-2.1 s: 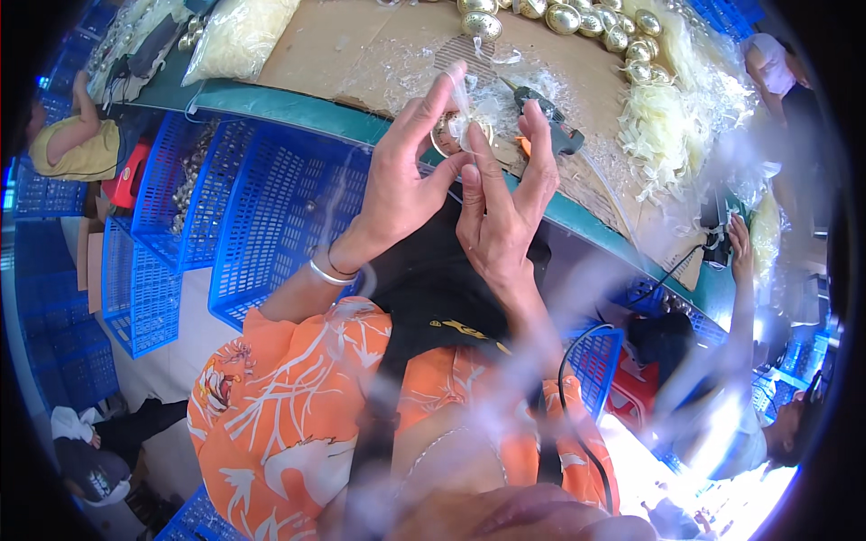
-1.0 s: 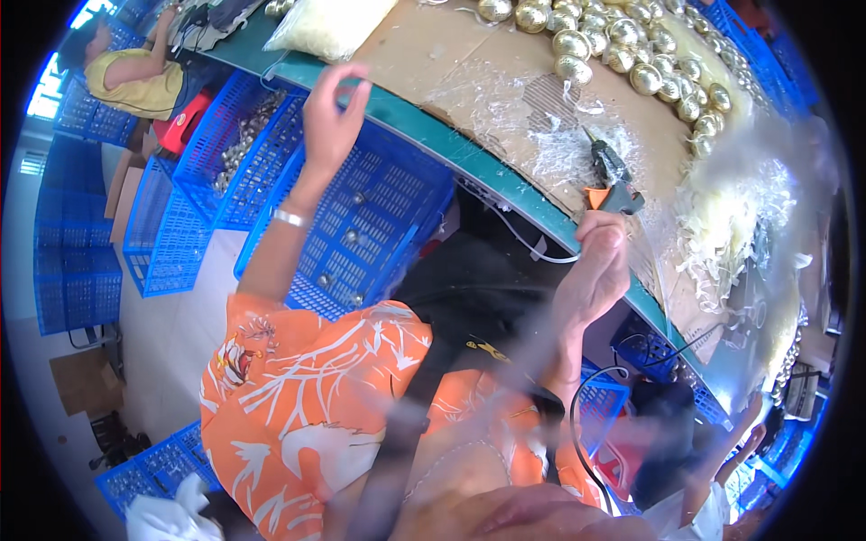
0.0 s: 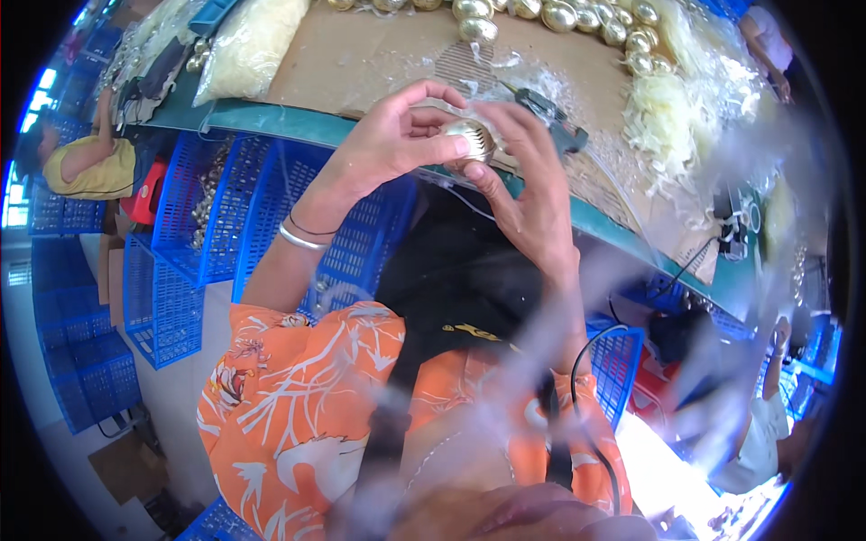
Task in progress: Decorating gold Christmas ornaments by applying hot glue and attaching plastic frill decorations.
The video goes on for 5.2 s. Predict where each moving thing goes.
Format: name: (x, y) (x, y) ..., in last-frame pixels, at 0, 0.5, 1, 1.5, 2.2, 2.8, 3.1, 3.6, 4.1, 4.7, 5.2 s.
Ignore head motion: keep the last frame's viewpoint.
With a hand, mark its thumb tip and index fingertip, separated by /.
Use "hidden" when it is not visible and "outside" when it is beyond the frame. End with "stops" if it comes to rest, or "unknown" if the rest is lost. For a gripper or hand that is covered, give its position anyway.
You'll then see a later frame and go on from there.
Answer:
gold ball ornament: (467, 142) (546, 163) (530, 183) (517, 194) (537, 192) (541, 199) (524, 206) (522, 216) (525, 204) (493, 164) (472, 136)
hot glue gun with orange trigger: (552, 124) (552, 124) (552, 124) (552, 124) (552, 124) (552, 124) (552, 124) (552, 124) (552, 124) (548, 127) (582, 125)
left hand: (462, 139)/(467, 108) (514, 181)/(517, 177) (494, 154)/(509, 177) (471, 143)/(497, 159) (473, 170)/(503, 156) (486, 181)/(512, 166) (502, 187)/(522, 162) (510, 205)/(536, 177) (509, 208)/(508, 130) (485, 170)/(446, 83) (466, 143)/(416, 62)
right hand: (482, 153)/(501, 112) (533, 174)/(562, 138) (522, 176)/(534, 163) (480, 210)/(529, 159) (511, 202)/(545, 169) (514, 205)/(548, 172) (505, 213)/(530, 177) (504, 217)/(516, 186) (506, 216)/(523, 179) (528, 148)/(555, 158) (574, 162)/(587, 132)

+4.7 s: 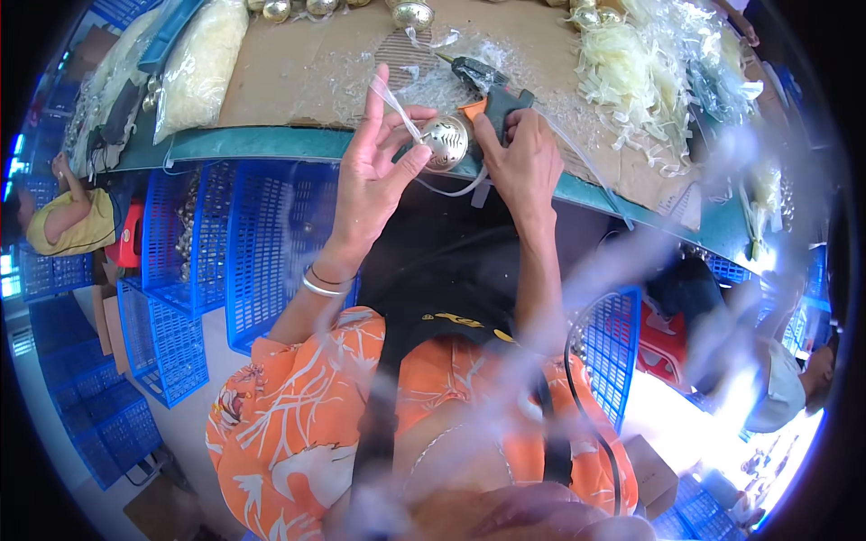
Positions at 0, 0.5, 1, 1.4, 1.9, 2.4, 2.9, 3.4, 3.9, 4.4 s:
gold ball ornament: (441, 142) (416, 117) (402, 113) (403, 117) (413, 121) (403, 114) (422, 128) (458, 134) (464, 151) (465, 155)
hot glue gun with orange trigger: (497, 95) (525, 83) (491, 112) (500, 115) (517, 119) (509, 104) stops
pale translucent frill bow: hidden hidden hidden hidden hidden hidden (628, 132) (474, 151) (471, 150) (469, 146)
left hand: (434, 149)/(380, 71) (412, 126)/(349, 57) (414, 130)/(342, 53) (412, 137)/(342, 50) (420, 140)/(352, 51) (409, 134)/(318, 58) (429, 147)/(350, 64) (466, 151)/(423, 47) (467, 173)/(461, 72) (477, 176)/(441, 68)
right hand: (481, 120)/(512, 125) (525, 124)/(536, 91) (486, 152)/(506, 120) (499, 150)/(513, 125) (520, 148)/(517, 134) (559, 143)/(552, 146) (622, 140)/(628, 143) (486, 156)/(495, 147) (483, 151)/(496, 145) (501, 168)/(503, 146)

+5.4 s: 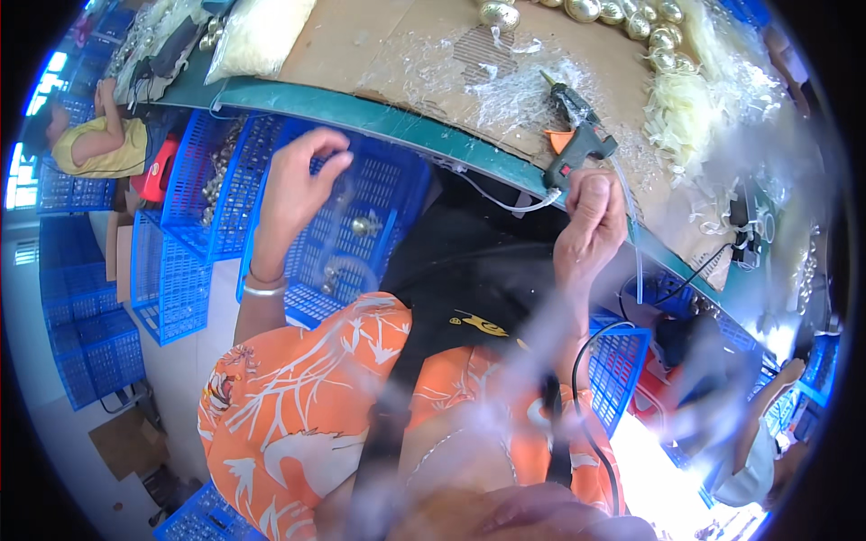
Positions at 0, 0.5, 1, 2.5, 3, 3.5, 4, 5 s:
gold ball ornament: (498, 15) (505, 13) (533, 122) (546, 171) (518, 151) (492, 123) (477, 106) (478, 115)
hot glue gun with orange trigger: (582, 130) (582, 130) (582, 130) (582, 130) (582, 130) (583, 107) (571, 116) (575, 129)
left hand: (346, 161)/(343, 144) (510, 23)/outside (525, 151)/(548, 88) (508, 161)/(518, 108) (507, 146)/(480, 68) (486, 117)/(448, 51) (479, 115)/(443, 40) (494, 131)/(455, 43)
right hand: (597, 177)/(574, 189) (595, 182)/(587, 188) (534, 154)/(576, 98) (520, 175)/(557, 145) (578, 162)/(595, 159) (567, 134)/(591, 142) (567, 150)/(591, 133) (562, 158)/(593, 147)

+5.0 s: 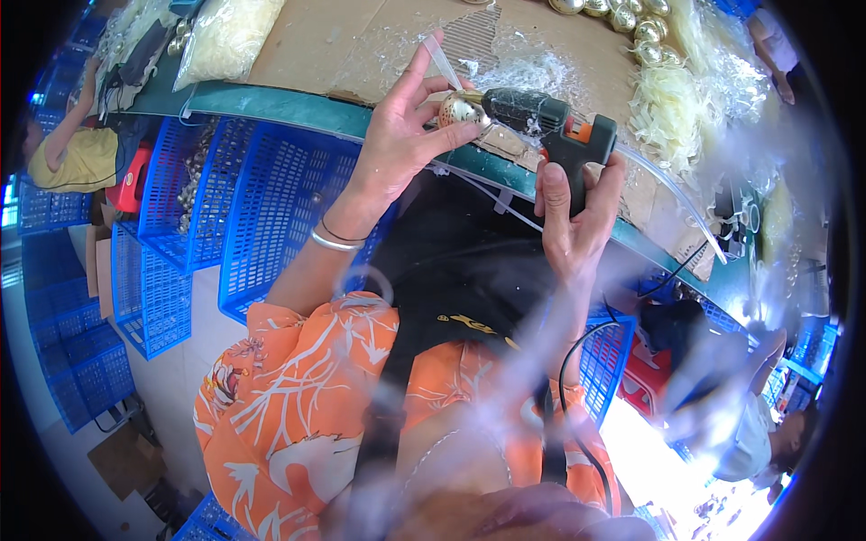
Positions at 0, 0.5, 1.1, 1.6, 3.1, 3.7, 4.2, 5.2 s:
gold ball ornament: (463, 116) (456, 110) (487, 133) (497, 143) (378, 176) hidden hidden hidden
gold ball ornament: outside outside outside outside outside outside (476, 158) (499, 174)
hot glue gun with orange trigger: (564, 133) (575, 114) stops
pale translucent frill bow: hidden hidden hidden (677, 185) (405, 172) hidden hidden hidden
left hand: (479, 133)/(437, 39) (461, 130)/(416, 37) (495, 157)/(456, 52) (504, 164)/(470, 56) (375, 190)/(379, 142) outside (475, 178)/(492, 114) (456, 167)/(460, 181)
right hand: (550, 161)/(580, 147) (583, 146)/(587, 142) (667, 171)/(675, 172) (672, 170)/(670, 163) (592, 165)/(580, 151) (581, 174)/(560, 209) (470, 185)/(490, 125) (488, 177)/(505, 146)

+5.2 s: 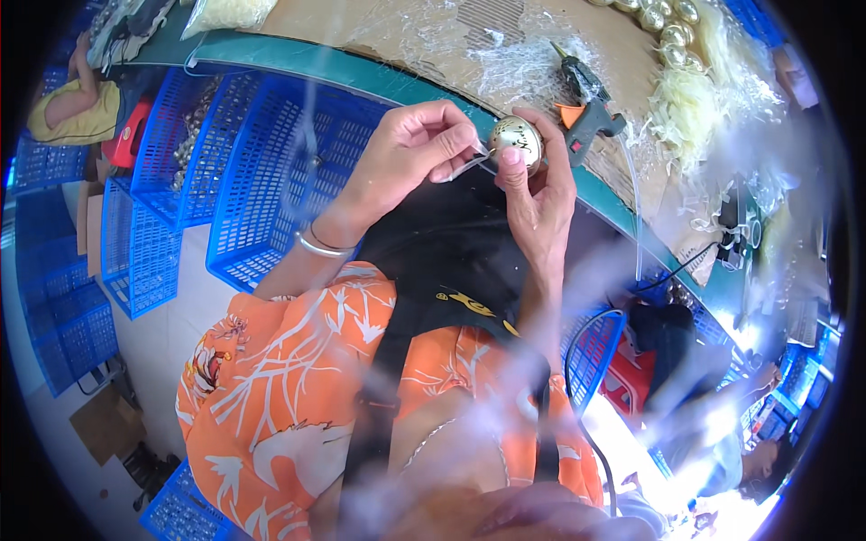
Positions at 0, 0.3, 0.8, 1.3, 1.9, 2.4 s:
gold ball ornament: (514, 145) (516, 155) (517, 165) (526, 168) (507, 147) (493, 99)
left hand: (471, 133)/(472, 148) (446, 105)/(466, 133) (439, 109)/(463, 131) (435, 115)/(456, 125) (490, 142)/(453, 59) (487, 107)/(426, 14)
right hand: (503, 146)/(521, 119) (497, 159)/(532, 127) (475, 172)/(529, 135) (491, 171)/(523, 138) (539, 164)/(558, 133) (560, 125)/(590, 136)

